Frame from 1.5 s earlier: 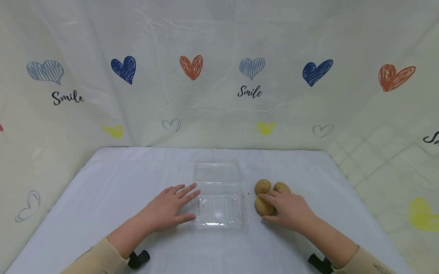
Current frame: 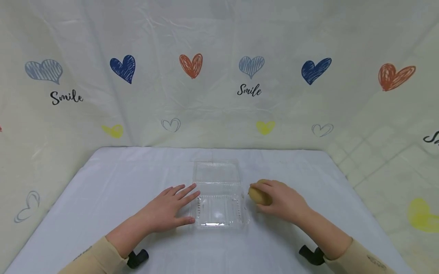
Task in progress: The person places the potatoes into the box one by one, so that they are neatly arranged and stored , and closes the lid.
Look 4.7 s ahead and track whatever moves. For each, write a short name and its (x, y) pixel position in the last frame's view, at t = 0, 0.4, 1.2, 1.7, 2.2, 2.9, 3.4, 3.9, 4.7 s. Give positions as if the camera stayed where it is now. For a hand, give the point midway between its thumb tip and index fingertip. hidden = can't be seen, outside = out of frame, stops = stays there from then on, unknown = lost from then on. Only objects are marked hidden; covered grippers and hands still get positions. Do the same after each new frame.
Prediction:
yellow-brown potato: (259, 196) (237, 201) (224, 207) (222, 207) (212, 212) (207, 215) stops
right hand: (260, 198) (240, 203) (227, 210) (229, 208) (219, 214) (214, 217) stops

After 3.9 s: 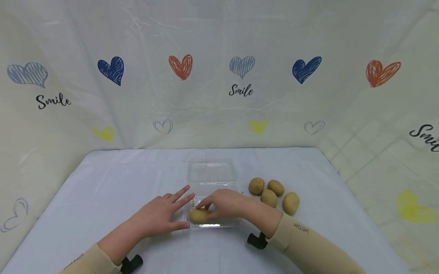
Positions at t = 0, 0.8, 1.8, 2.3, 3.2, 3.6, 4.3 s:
yellow-brown potato: (257, 186) (257, 186) (257, 186) (257, 186) (256, 187) (255, 181) (241, 182)
right hand: (207, 218) (207, 217) (242, 190) (260, 183) (260, 186) (259, 180) (244, 183)

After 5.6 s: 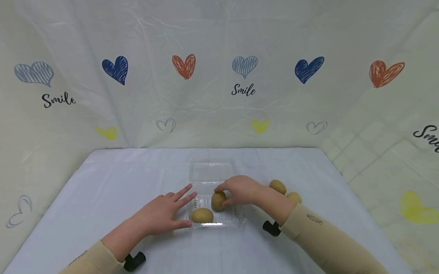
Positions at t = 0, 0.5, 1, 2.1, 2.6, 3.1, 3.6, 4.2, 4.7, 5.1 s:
yellow-brown potato: (219, 201) (218, 201) (210, 200) (200, 200) stops
right hand: (225, 201) (224, 201) (216, 200) (206, 200) (211, 197) (226, 189) (255, 184) (280, 181) (284, 187) (282, 189)

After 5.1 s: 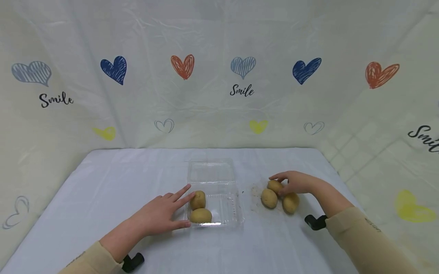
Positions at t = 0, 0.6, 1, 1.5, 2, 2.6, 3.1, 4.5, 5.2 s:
yellow-brown potato: (275, 187) (276, 184) (273, 177) (258, 179) (235, 186) (221, 198) (219, 202) (214, 201) (214, 201)
right hand: (280, 188) (280, 184) (278, 178) (263, 180) (240, 188) (226, 201) (224, 206) (223, 202) (228, 193)

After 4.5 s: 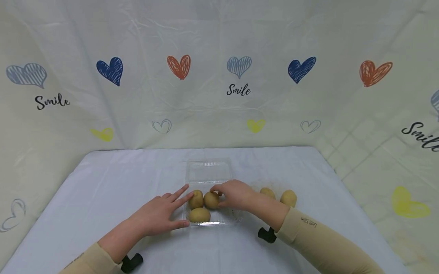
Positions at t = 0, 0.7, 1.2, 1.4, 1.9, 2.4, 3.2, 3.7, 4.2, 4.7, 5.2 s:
yellow-brown potato: (268, 194) (268, 194) (268, 194) (268, 194) (268, 194) (267, 198) (267, 197) (264, 192) (247, 186) (230, 188) (227, 197)
right hand: (221, 202) (225, 192) (241, 189) (251, 189) (269, 193) (270, 198) (271, 200) (267, 193) (250, 188) (234, 191) (230, 199)

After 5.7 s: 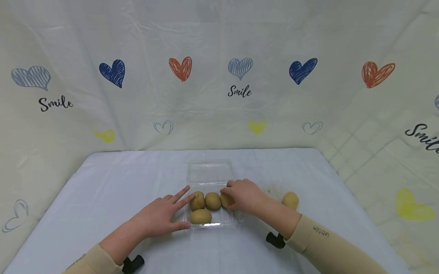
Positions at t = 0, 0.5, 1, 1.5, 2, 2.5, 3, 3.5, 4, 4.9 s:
right hand: (232, 202) (232, 201) (238, 196) (253, 193) (279, 195) (295, 200) (294, 205) stops

